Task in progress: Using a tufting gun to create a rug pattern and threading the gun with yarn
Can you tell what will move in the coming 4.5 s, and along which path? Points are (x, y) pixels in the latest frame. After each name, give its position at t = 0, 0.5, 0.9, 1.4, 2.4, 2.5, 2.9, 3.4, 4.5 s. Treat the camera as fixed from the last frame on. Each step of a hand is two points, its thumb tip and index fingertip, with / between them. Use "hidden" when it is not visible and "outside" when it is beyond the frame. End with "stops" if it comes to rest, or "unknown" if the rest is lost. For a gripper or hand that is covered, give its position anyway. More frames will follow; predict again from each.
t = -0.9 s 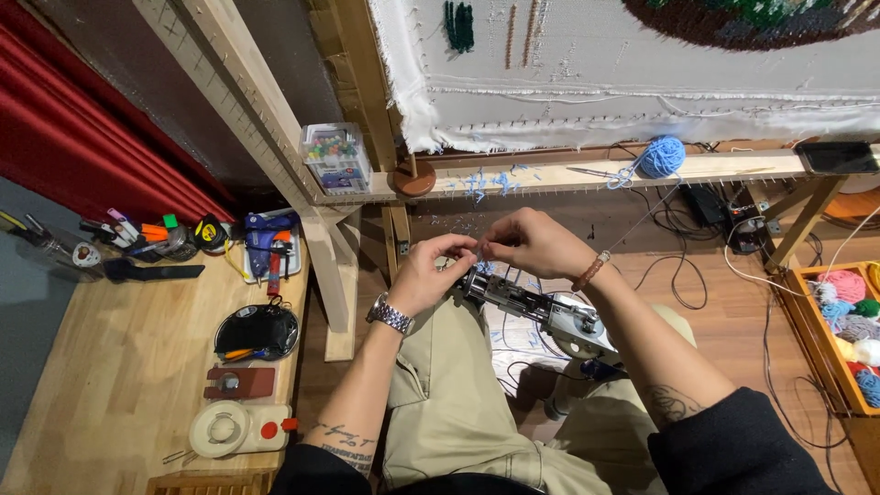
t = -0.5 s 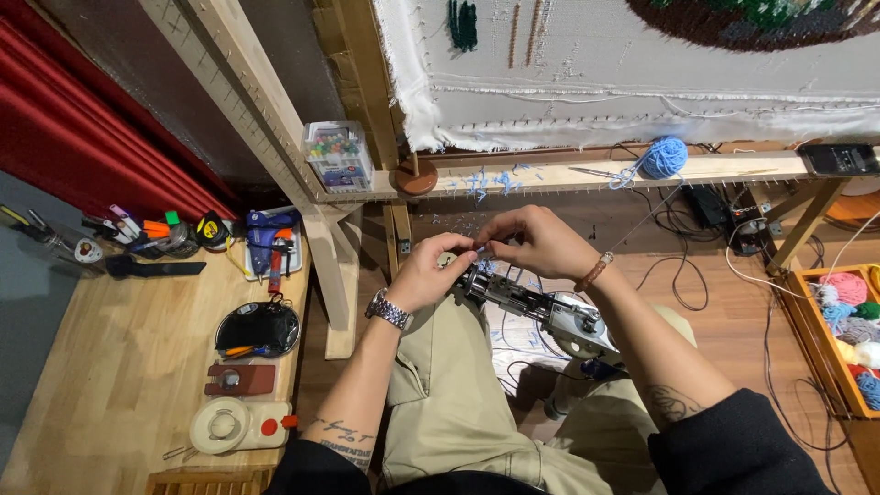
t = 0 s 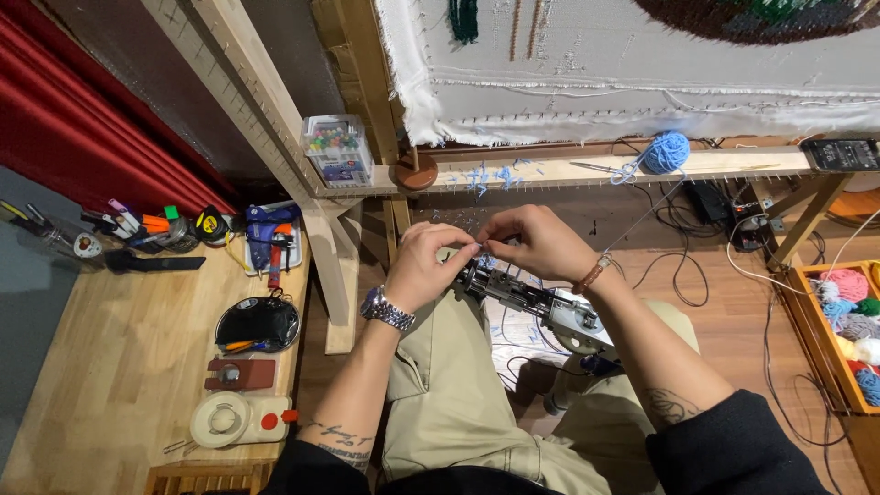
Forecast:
silver tufting gun: (550, 309) (548, 314) (545, 315) (557, 322) (536, 303) (536, 303) (554, 310) (550, 307) (596, 272)
wire yarn threader with red tag: (481, 246) (454, 259) (452, 259) (447, 257) (436, 198) (438, 192) (529, 114) (538, 130) (538, 130)
light blue yarn strand: (485, 257) (456, 266) (451, 266) (446, 269) (459, 267) (460, 266) (466, 265) (466, 265) (520, 186)
left hand: (473, 246)/(476, 245) (444, 265)/(445, 265) (441, 271)/(444, 270) (433, 278)/(438, 264) (421, 233)/(423, 222) (424, 231)/(425, 218) (460, 292)/(446, 256) (446, 293)/(444, 267) (489, 226)/(486, 236)
right hand: (485, 244)/(475, 243) (471, 253)/(462, 253) (470, 255)/(464, 253) (464, 265)/(456, 249) (440, 196)/(433, 192) (442, 190)/(438, 188) (600, 49)/(594, 48) (580, 60)/(598, 57) (646, 340)/(657, 303)

